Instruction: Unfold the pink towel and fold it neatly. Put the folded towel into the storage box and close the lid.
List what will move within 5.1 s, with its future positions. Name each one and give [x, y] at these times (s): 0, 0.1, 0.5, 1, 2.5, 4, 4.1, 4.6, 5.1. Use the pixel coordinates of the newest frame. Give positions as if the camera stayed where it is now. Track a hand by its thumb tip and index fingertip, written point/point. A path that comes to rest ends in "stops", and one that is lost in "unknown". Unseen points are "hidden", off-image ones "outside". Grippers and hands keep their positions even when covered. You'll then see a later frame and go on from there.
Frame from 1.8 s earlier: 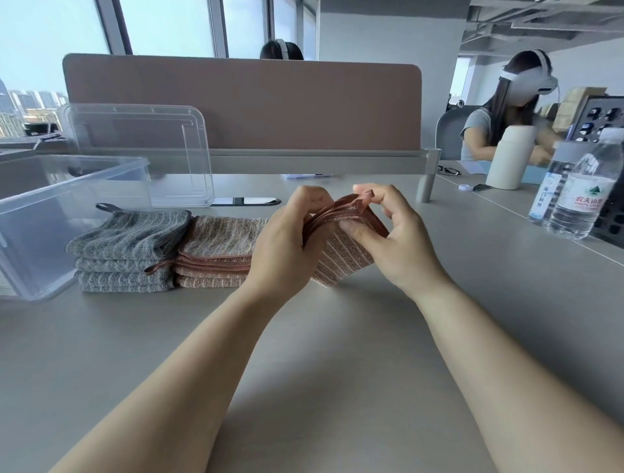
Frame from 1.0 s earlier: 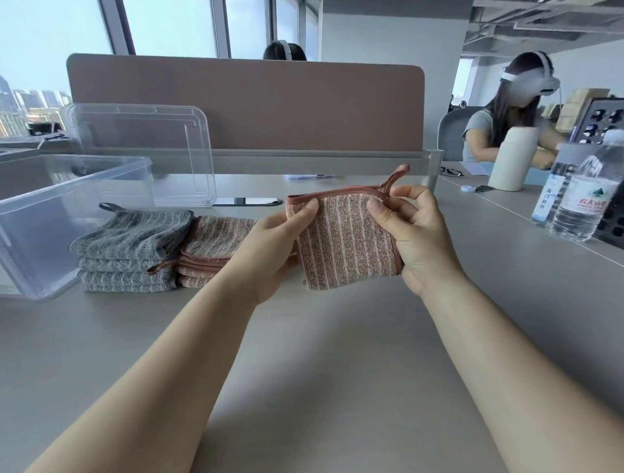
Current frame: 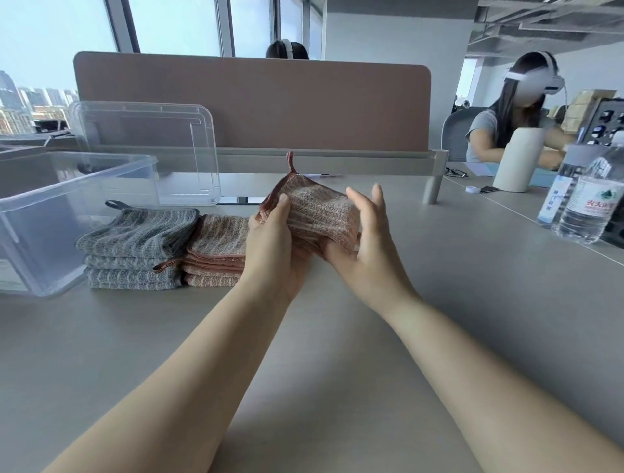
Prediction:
pink striped towel: [314, 215] [311, 206] [295, 203] [309, 221] [225, 231] stops
stack of grey towels: [138, 248] [138, 248] [138, 248] [138, 248] [138, 248] [26, 56] [6, 82] [32, 209] [33, 222]
left hand: [291, 198]/[294, 196] [288, 192]/[291, 190] [266, 187]/[272, 185] [271, 218]/[280, 188] [138, 215]/[137, 213] outside outside outside/[2, 213] outside
right hand: [322, 242]/[345, 187] [324, 244]/[331, 189] [334, 227]/[339, 187] [328, 224]/[330, 189] [202, 217]/[213, 203] [44, 60]/[46, 89] [23, 82]/[35, 111] [29, 199]/[45, 215] [48, 220]/[76, 222]

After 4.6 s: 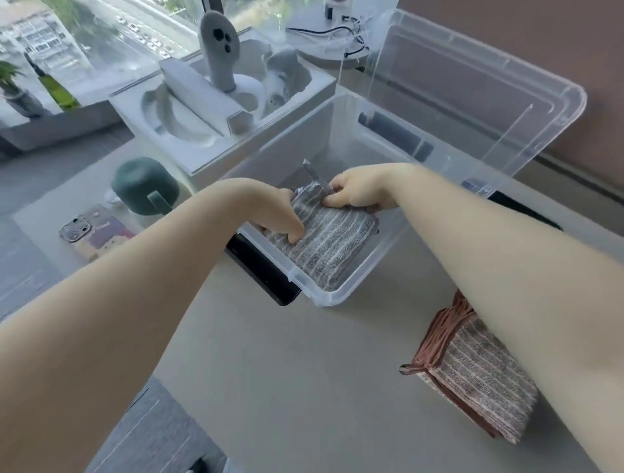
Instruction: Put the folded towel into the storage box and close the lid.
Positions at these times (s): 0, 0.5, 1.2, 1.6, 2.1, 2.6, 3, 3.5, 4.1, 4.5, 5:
pink striped towel: [480, 371] [480, 371] [480, 371] [498, 375] [528, 229] [377, 154] [377, 184] [385, 188] [445, 244] [460, 250] [460, 250]
stack of pink towels: [471, 377] [471, 377] [471, 377] [476, 370] [498, 232] [368, 163] [370, 193] [380, 198] [441, 250] [459, 256] [459, 256]
stack of grey towels: [325, 237] [321, 243] [332, 246] [332, 246] [332, 246] [332, 246] [332, 246] [332, 246] [383, 266] [426, 253] [426, 253]
clear plastic storage box: [336, 200] [336, 200] [336, 200] [336, 200] [336, 200] [336, 200] [336, 200] [335, 198] [415, 238] [400, 239] [416, 221]
clear plastic lid: [468, 102] [468, 102] [468, 102] [468, 102] [468, 102] [468, 102] [468, 102] [468, 102] [468, 102] [468, 102] [441, 109]
left hand: [297, 238]/[296, 199] [287, 246]/[286, 194] [527, 341]/[464, 290] [493, 377]/[447, 360] [494, 203]/[492, 201] [362, 139]/[365, 144] [365, 168]/[367, 177] [406, 210]/[417, 179] [378, 195]/[381, 166] [337, 190]/[304, 150] [348, 166]/[333, 127]
right hand: [321, 204]/[323, 211] [331, 246]/[340, 210] [509, 318]/[512, 288] [499, 382]/[510, 342] [557, 210]/[514, 196] [443, 137]/[449, 130] [431, 148]/[428, 137] [432, 155]/[429, 147] [509, 243]/[525, 243] [536, 157]/[533, 112] [551, 97]/[539, 70]

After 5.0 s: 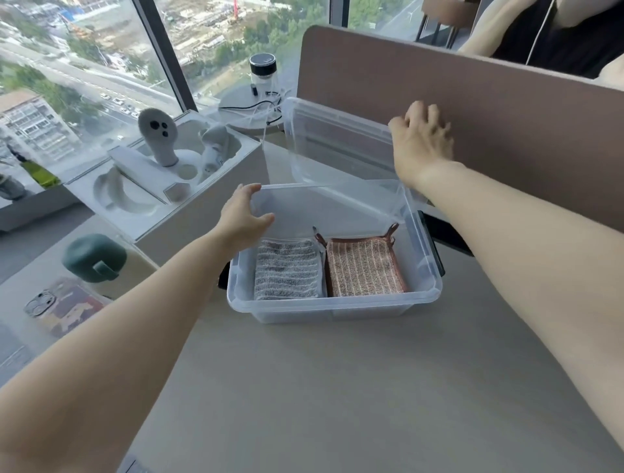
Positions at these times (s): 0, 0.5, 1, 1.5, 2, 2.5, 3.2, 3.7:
pink striped towel: [364, 267] [364, 267] [364, 267] [364, 267] [364, 267] [460, 335] [577, 370] [581, 338]
stack of pink towels: [362, 273] [362, 273] [362, 273] [362, 273] [362, 273] [459, 346] [576, 381] [580, 348]
stack of grey towels: [289, 270] [289, 270] [289, 270] [289, 270] [289, 270] [399, 342] [552, 365] [556, 321]
clear plastic storage box: [331, 254] [337, 267] [379, 314] [392, 319] [403, 329] [434, 338] [569, 367] [577, 328]
clear plastic lid: [349, 156] [358, 174] [378, 226] [393, 269] [392, 280] [417, 289] [522, 309] [532, 287]
left hand: [271, 215]/[257, 184] [229, 192]/[262, 222] [270, 197]/[304, 216] [311, 272]/[300, 272] [307, 275]/[279, 265] [332, 277]/[318, 280] [417, 261]/[413, 268] [433, 245]/[421, 253]
right hand: [416, 142]/[405, 122] [462, 205]/[443, 187] [463, 270]/[436, 245] [465, 363]/[444, 343] [504, 320]/[524, 299] [533, 338]/[543, 334] outside outside

